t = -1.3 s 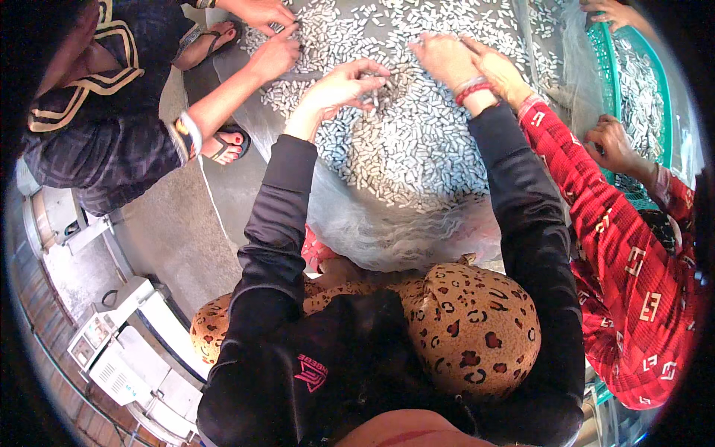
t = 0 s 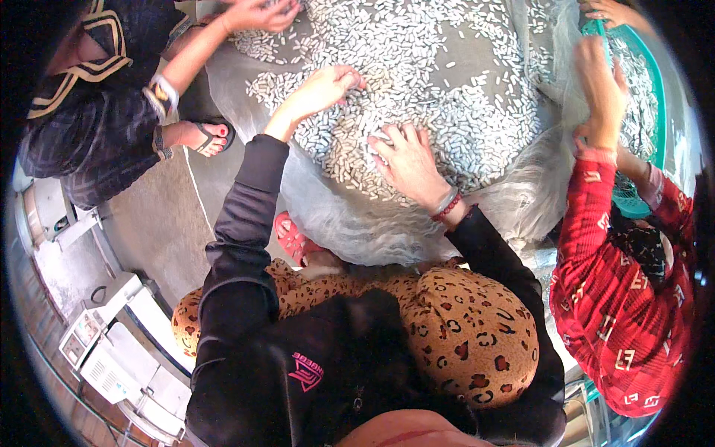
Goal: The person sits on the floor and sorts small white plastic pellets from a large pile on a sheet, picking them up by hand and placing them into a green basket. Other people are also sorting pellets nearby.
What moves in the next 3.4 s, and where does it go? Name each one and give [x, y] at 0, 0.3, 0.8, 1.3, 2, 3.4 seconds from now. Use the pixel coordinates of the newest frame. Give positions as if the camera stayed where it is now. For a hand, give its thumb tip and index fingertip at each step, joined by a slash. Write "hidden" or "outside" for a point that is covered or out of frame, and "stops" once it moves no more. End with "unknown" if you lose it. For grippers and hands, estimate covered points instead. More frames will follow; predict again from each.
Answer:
small pinch of white pellets: hidden hidden [444, 92] [578, 69] hidden hidden
left hand: [356, 77]/[360, 81] [365, 70]/[379, 75] [432, 89]/[425, 85] [428, 144]/[463, 124] [278, 265]/[284, 254] [212, 414]/[213, 398]
right hand: [380, 159]/[374, 142] [423, 113]/[420, 98] [457, 95]/[448, 88] [593, 81]/[578, 48] [514, 188]/[493, 127] outside

